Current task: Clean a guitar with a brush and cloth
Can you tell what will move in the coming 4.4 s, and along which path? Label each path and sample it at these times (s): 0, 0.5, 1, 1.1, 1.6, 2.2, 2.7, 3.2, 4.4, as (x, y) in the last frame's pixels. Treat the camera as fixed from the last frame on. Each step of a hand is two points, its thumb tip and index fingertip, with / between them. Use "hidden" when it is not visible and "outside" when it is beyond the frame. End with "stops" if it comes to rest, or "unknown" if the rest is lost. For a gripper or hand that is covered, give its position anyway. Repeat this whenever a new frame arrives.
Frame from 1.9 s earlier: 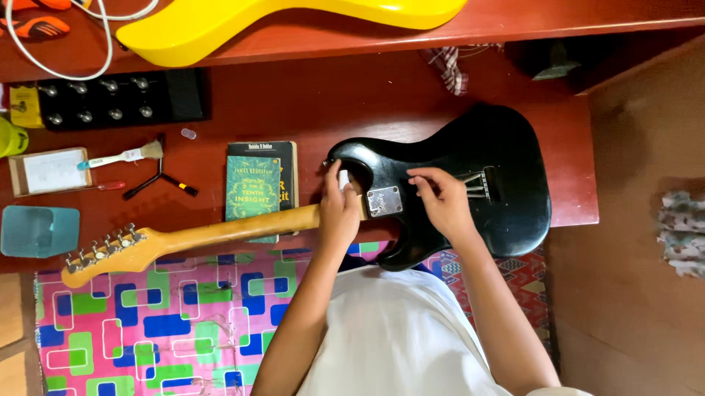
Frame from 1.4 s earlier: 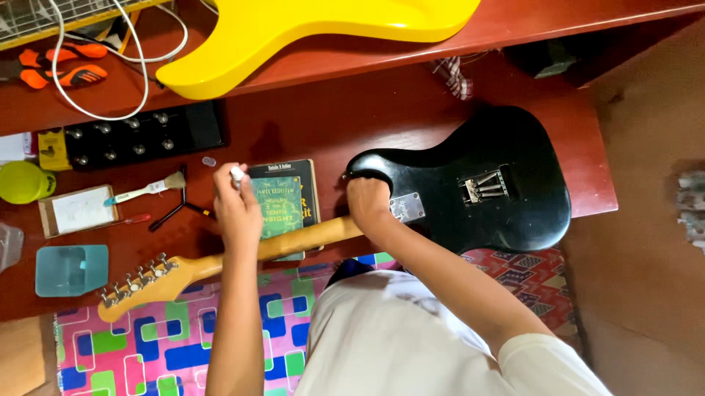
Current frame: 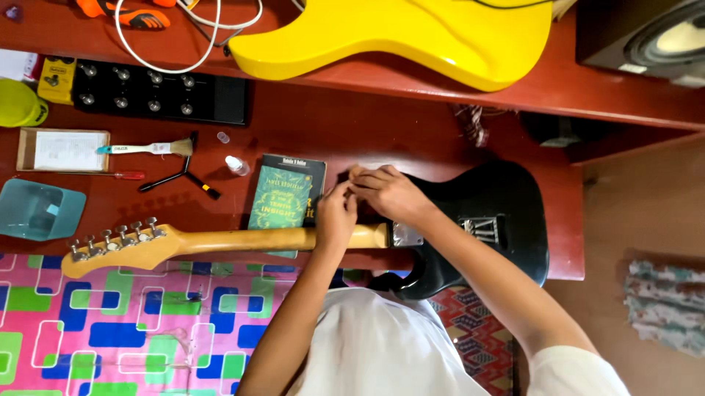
black electric guitar: (408, 233) (403, 233) (385, 237) (383, 238) (426, 228) (398, 232) (385, 235) stops
brown cloth: (357, 176) (417, 183) (513, 176) (526, 191) (524, 196) (527, 196) (519, 210) (520, 203) hidden
left hand: (353, 197)/(352, 183) (409, 183)/(413, 178) (501, 185)/(510, 163) (517, 201)/(525, 188) (501, 222)/(518, 190) (346, 247)/(362, 221) (342, 245)/(352, 223) (340, 243)/(349, 218) (308, 252)/(250, 239)
right hand: (358, 195)/(352, 191) (423, 183)/(426, 180) (525, 175)/(520, 175) (535, 202)/(531, 197) (527, 196)/(531, 190) (534, 197)/(537, 198) (526, 211)/(528, 208) (522, 202)/(529, 204) (357, 251)/(347, 219)

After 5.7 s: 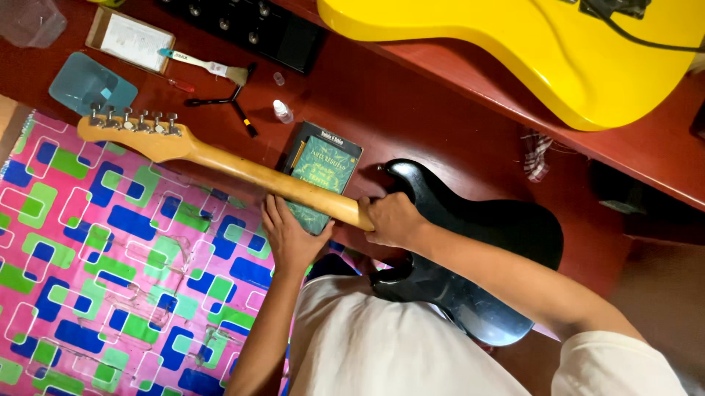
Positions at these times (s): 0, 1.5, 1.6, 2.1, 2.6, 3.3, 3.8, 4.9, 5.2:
black electric guitar: (399, 225) (407, 239) (407, 239) (409, 241) (394, 234) (410, 242) (410, 240) (402, 232) (405, 235)
brown cloth: hidden (464, 217) (468, 228) (496, 206) (542, 212) (541, 318) (539, 313) (378, 165) (395, 180)
left hand: (331, 228)/(279, 195) (447, 216)/(456, 217) (458, 218)/(468, 221) (469, 201)/(476, 199) (524, 220)/(533, 207) (514, 285)/(557, 280) (479, 292)/(499, 277) (355, 221)/(355, 196) (361, 210)/(368, 186)
right hand: (365, 236)/(378, 216) (474, 233)/(506, 196) (475, 242)/(503, 193) (513, 213)/(518, 208) (550, 227)/(547, 211) (520, 339)/(535, 314) (536, 320)/(532, 322) (380, 189)/(370, 174) (402, 223)/(390, 195)

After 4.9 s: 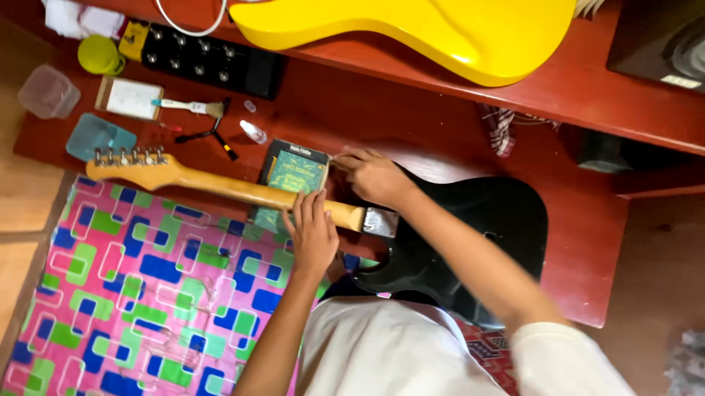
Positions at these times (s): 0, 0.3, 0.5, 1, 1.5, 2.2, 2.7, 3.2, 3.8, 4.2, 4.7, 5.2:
small clear spray bottle: (253, 132) (253, 132) (253, 132) (253, 132) (253, 132) (253, 132) (253, 132) (253, 132) (253, 132) (253, 132) (253, 132) (268, 195)
brown cloth: (344, 161) (356, 169) (349, 161) (554, 221) (503, 345) (498, 320) (489, 311) (434, 285) (416, 256) (336, 213) (295, 194) (372, 210)
left hand: (328, 215)/(324, 191) (332, 204)/(334, 180) (350, 179)/(357, 158) (416, 243)/(424, 216) (412, 255)/(410, 231) (487, 330)/(483, 324) (459, 314)/(464, 314) (400, 297)/(416, 288) (396, 260)/(403, 254) (315, 220)/(323, 212) (257, 134)/(236, 108) (267, 197)/(270, 175)
right hand: (349, 183)/(338, 171) (367, 207)/(355, 185) (352, 182)/(350, 175) (550, 236)/(548, 220) (523, 346)/(520, 323) (483, 340)/(510, 311) (480, 330)/(481, 311) (431, 318)/(431, 294) (410, 274)/(419, 259) (325, 240)/(341, 213) (303, 220)/(296, 205) (392, 215)/(385, 212)

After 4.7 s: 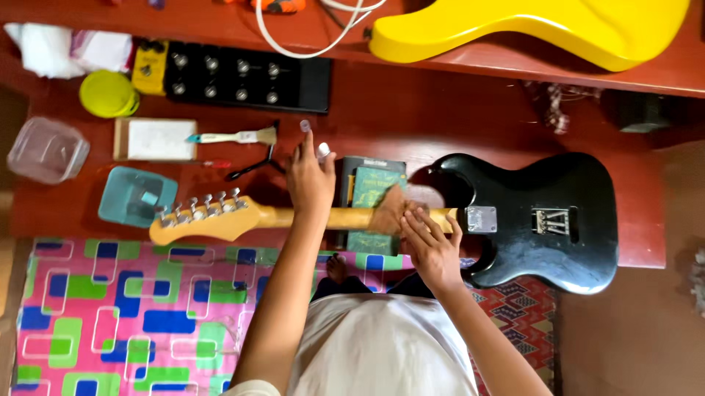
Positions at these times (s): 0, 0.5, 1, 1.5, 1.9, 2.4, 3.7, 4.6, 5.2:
small clear spray bottle: (324, 154) (384, 218) hidden hidden hidden hidden (398, 208) (211, 270) (127, 263)
brown cloth: (393, 210) (482, 210) (519, 206) (479, 204) (427, 218) (389, 217) (420, 223) (310, 213) (153, 231)
left hand: (332, 156)/(308, 132) (394, 220)/(393, 197) (438, 224)/(435, 213) (388, 221)/(385, 210) (288, 226)/(285, 217) (183, 233)/(185, 226) (411, 210)/(396, 211) (223, 258)/(226, 269) (126, 250)/(114, 235)
right hand: (407, 235)/(399, 221) (506, 210)/(498, 209) (541, 205)/(535, 202) (497, 198)/(489, 197) (441, 217)/(436, 213) (406, 221)/(406, 218) (432, 223)/(429, 220) (326, 236)/(310, 220) (164, 256)/(150, 243)

